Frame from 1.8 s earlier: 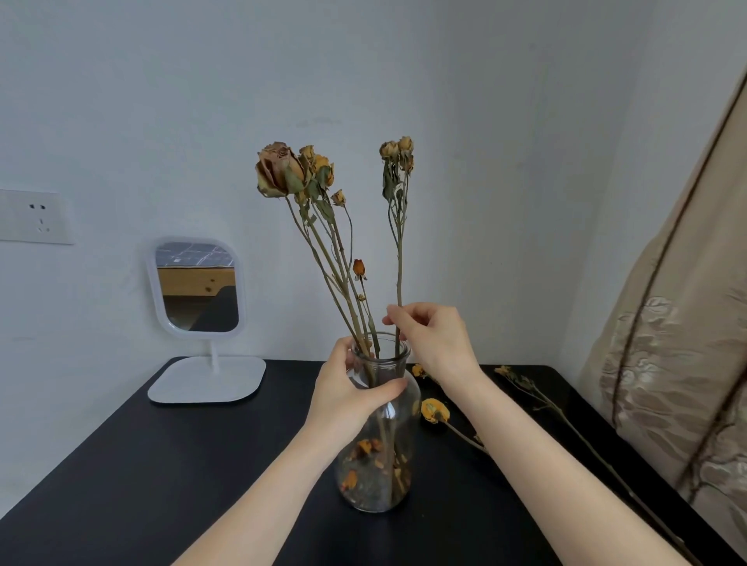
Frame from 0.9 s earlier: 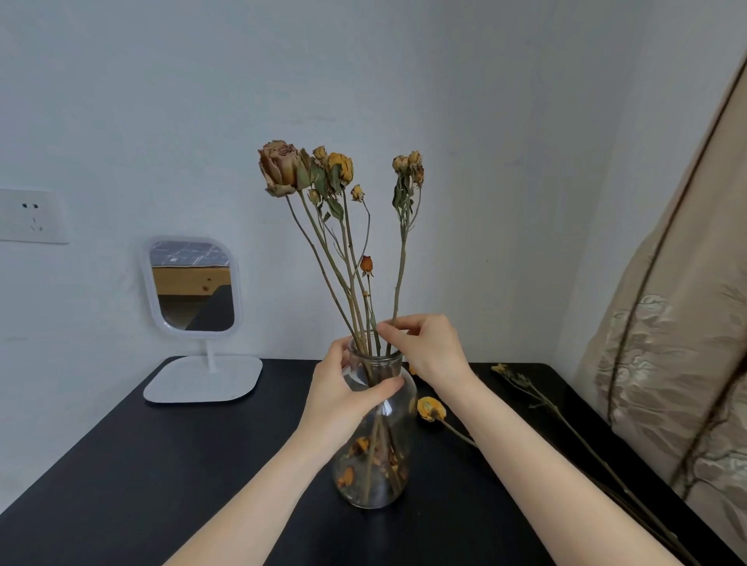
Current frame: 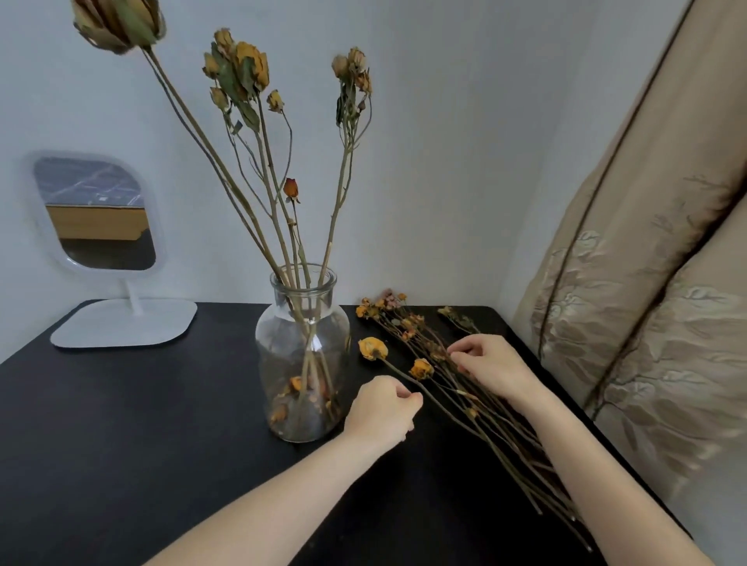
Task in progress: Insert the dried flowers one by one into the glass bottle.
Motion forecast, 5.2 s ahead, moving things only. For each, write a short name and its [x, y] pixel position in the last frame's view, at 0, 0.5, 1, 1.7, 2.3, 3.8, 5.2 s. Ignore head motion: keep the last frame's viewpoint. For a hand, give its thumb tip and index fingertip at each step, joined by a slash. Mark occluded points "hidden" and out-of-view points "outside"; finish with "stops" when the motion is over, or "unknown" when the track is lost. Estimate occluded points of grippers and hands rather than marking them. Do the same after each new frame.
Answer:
large dried yellow rose: [438, 404] [442, 405] [435, 384] [425, 289] [344, 38] [349, 221] [339, 230]
short dried sprig with orange-red buds: [449, 364] [470, 374] [463, 375] [481, 253] [424, 179] [400, 168] [341, 166]
left hand: [418, 389]/[418, 410] [433, 387]/[431, 402] [428, 354]/[429, 371] [430, 280]/[429, 280] [354, 47]/[358, 74] [343, 257]/[334, 245] [325, 310]/[301, 275]
right hand: [451, 352]/[444, 349] [467, 366]/[468, 366] [461, 372]/[466, 373] [474, 256]/[479, 265] [418, 159]/[424, 179] [395, 139]/[397, 156] [334, 217]/[318, 220]

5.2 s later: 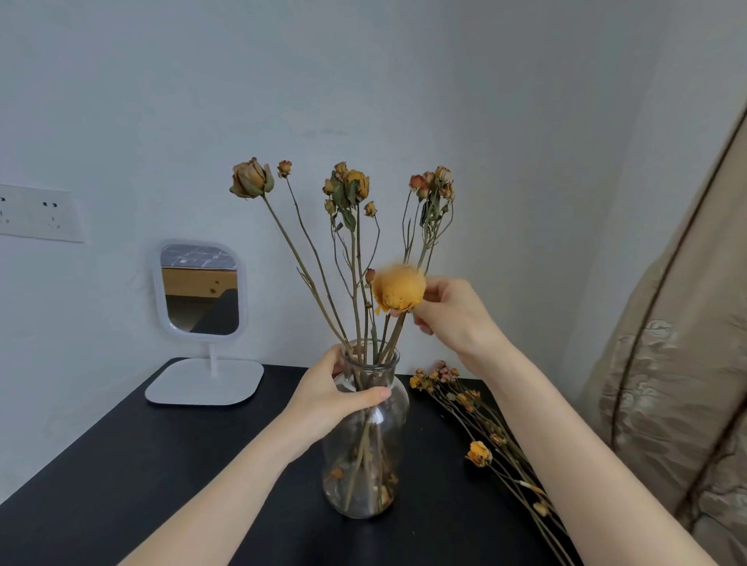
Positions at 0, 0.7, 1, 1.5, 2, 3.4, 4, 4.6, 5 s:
short dried sprig with orange-red buds: [407, 254] [385, 289] [378, 314] [377, 324] [377, 319] [385, 309] stops
small dried yellow rose: [508, 484] [508, 484] [508, 484] [508, 484] [508, 484] [525, 501] [507, 480] [512, 407] [490, 378]
thin dried stem with single red bud: hidden hidden hidden hidden hidden [529, 482] [525, 462] [562, 367] [526, 348]
left hand: [393, 389]/[371, 354] [394, 388]/[370, 354] [394, 388]/[369, 353] [393, 389]/[367, 350] [407, 384]/[372, 353] [514, 484]/[507, 501] [497, 461]/[502, 476] [502, 391]/[505, 396] [472, 358]/[475, 362]
right hand: [404, 303]/[390, 306] [376, 316]/[388, 326] [368, 333]/[379, 338] [374, 328]/[384, 335] [388, 317]/[398, 332] [522, 476]/[527, 471] [520, 452]/[521, 455] [555, 332]/[561, 333] [528, 307]/[532, 308]

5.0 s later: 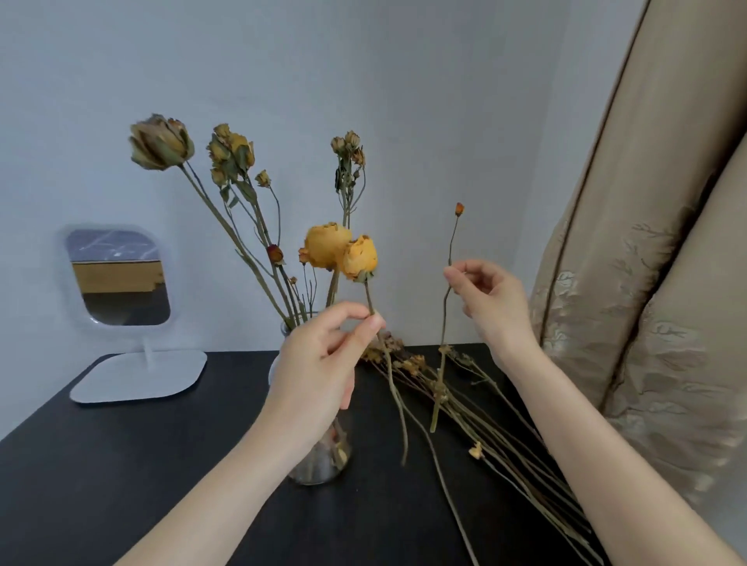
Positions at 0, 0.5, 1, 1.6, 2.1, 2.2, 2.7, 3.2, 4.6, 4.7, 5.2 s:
clear glass bottle: [327, 443] [327, 443] [327, 443] [327, 443] [327, 443] [282, 411] [267, 403] [272, 397] [281, 398] [281, 398] [287, 397]
small dried yellow rose: [376, 327] [267, 158] [288, 181] [322, 307] [268, 305] stops
thin dried stem with single red bud: [446, 306] [398, 262] [388, 159] [383, 195] [388, 166] [381, 164] [330, 192] [296, 217] [281, 254] [281, 251] [287, 242]
left hand: [380, 316]/[387, 320] [265, 151]/[280, 167] [282, 161]/[294, 174] [321, 298]/[321, 303] [336, 360]/[286, 332] [343, 347]/[292, 327] [326, 349]/[306, 332] [330, 346]/[302, 325] [313, 344]/[293, 321] [315, 342]/[291, 318] [314, 340]/[291, 315]
right hand: [447, 266]/[449, 267] [406, 215]/[404, 218] [406, 107]/[402, 111] [394, 150]/[392, 151] [408, 128]/[407, 128] [404, 126]/[400, 130] [350, 162]/[345, 164] [305, 211]/[305, 213] [298, 244]/[304, 253] [297, 242]/[308, 252] [309, 244]/[320, 254]

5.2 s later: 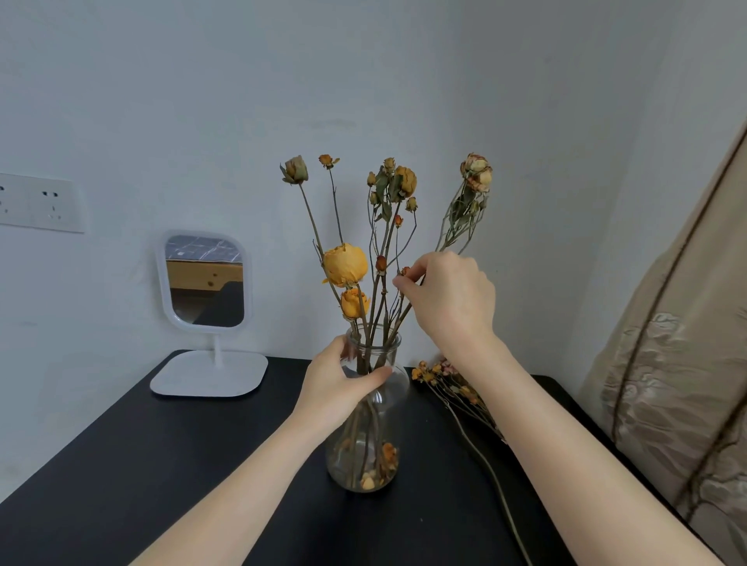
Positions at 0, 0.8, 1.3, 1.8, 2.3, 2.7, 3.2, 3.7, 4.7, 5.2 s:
long-stemmed dried orange rose: [483, 459] [483, 459] [498, 486] [476, 479] [461, 471] [441, 464] [447, 465] [450, 466] [453, 446] [434, 455]
long dried stem with pink buds: hidden hidden [542, 456] [528, 445] [530, 450] [526, 445] [523, 448] [528, 449] [530, 419] [526, 420]
left hand: [395, 362]/[375, 334] [461, 486]/[451, 471] [507, 466]/[492, 487] [480, 455]/[474, 472] [469, 460]/[459, 475] [451, 453]/[438, 471] [457, 457]/[448, 473] [459, 460]/[452, 476] [458, 434]/[456, 452] [437, 447]/[434, 460]
right hand: [400, 267]/[408, 277] [470, 375]/[472, 385] [540, 455]/[543, 459] [528, 439]/[537, 437] [528, 448]/[535, 454] [525, 438]/[531, 438] [518, 455]/[527, 459] [528, 446]/[533, 452] [526, 414]/[531, 428] [524, 413]/[526, 423]

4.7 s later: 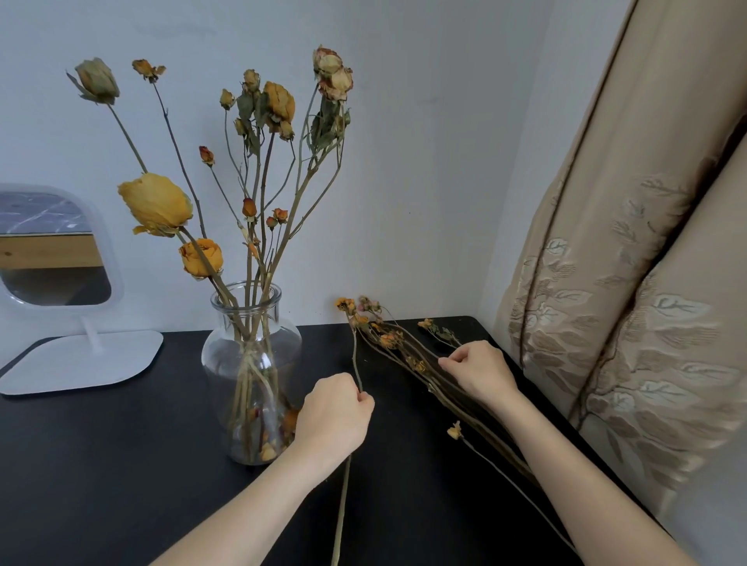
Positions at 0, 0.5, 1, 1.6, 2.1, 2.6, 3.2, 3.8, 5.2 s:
long-stemmed dried orange rose: [358, 400] [341, 412] [344, 391] [333, 356] outside outside [196, 3] [174, 20] [207, 125]
long dried stem with pink buds: [441, 361] [438, 362] [436, 322] [469, 229] [402, 80] [327, 93] [314, 133] [333, 156] [312, 170]
left hand: [364, 387]/[360, 406] [345, 403]/[340, 417] [345, 370]/[343, 382] [343, 340]/[340, 364] [154, 80]/[157, 123] [145, 16]/[158, 50] [210, 131]/[214, 161] [234, 68]/[242, 122] [246, 85]/[233, 98]
right hand: [438, 356]/[442, 369] [436, 355]/[438, 365] [433, 315]/[431, 326] [472, 216]/[457, 231] [406, 72]/[376, 101] [328, 85]/[306, 116] [317, 130]/[298, 153] [338, 145]/[318, 166] [314, 164]/[300, 188]

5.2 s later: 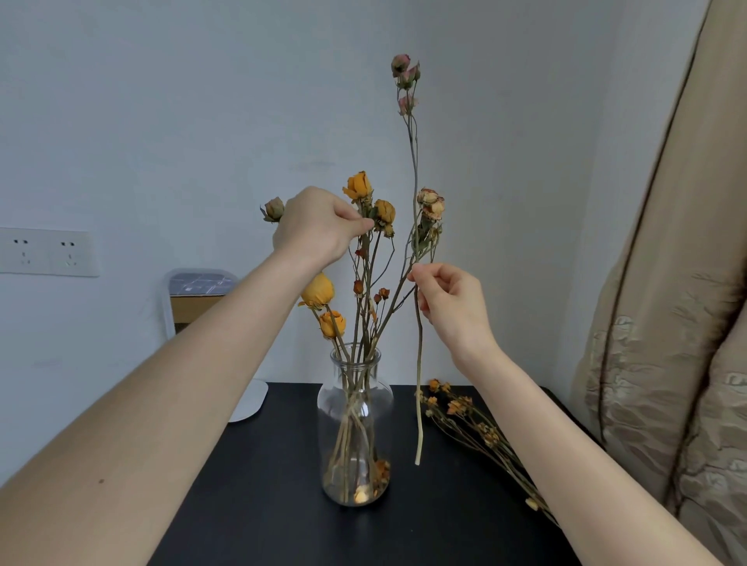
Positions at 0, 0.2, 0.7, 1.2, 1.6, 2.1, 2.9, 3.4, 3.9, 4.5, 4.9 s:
clear glass bottle: [355, 428] [355, 428] [355, 428] [353, 427] [361, 428] [363, 425] [358, 423] [361, 423] [374, 423] [372, 412] [372, 412]
long-stemmed dried orange rose: [369, 251] [373, 252] [435, 275] stops
long dried stem with pink buds: [416, 266] [415, 267] [404, 226] [397, 194] [393, 230] [411, 252] [416, 277] [406, 294] [426, 286] [427, 279] [427, 279]
left hand: [375, 214]/[364, 220] [380, 220]/[369, 219] [322, 366]/[304, 344] [381, 378]/[351, 352] [385, 368]/[340, 351] [387, 372]/[354, 353] [385, 377]/[356, 350] [383, 378]/[355, 350] [391, 367]/[353, 350] [388, 399]/[364, 386] [498, 469]/[491, 467]
right hand: [417, 262]/[406, 278] [418, 262]/[406, 279] [408, 224]/[393, 235] [398, 190]/[384, 202] [392, 235]/[383, 245] [408, 256]/[401, 263] [379, 340]/[381, 345] [396, 306]/[396, 313] [411, 309]/[410, 318] [414, 316]/[411, 315] [511, 388]/[507, 385]

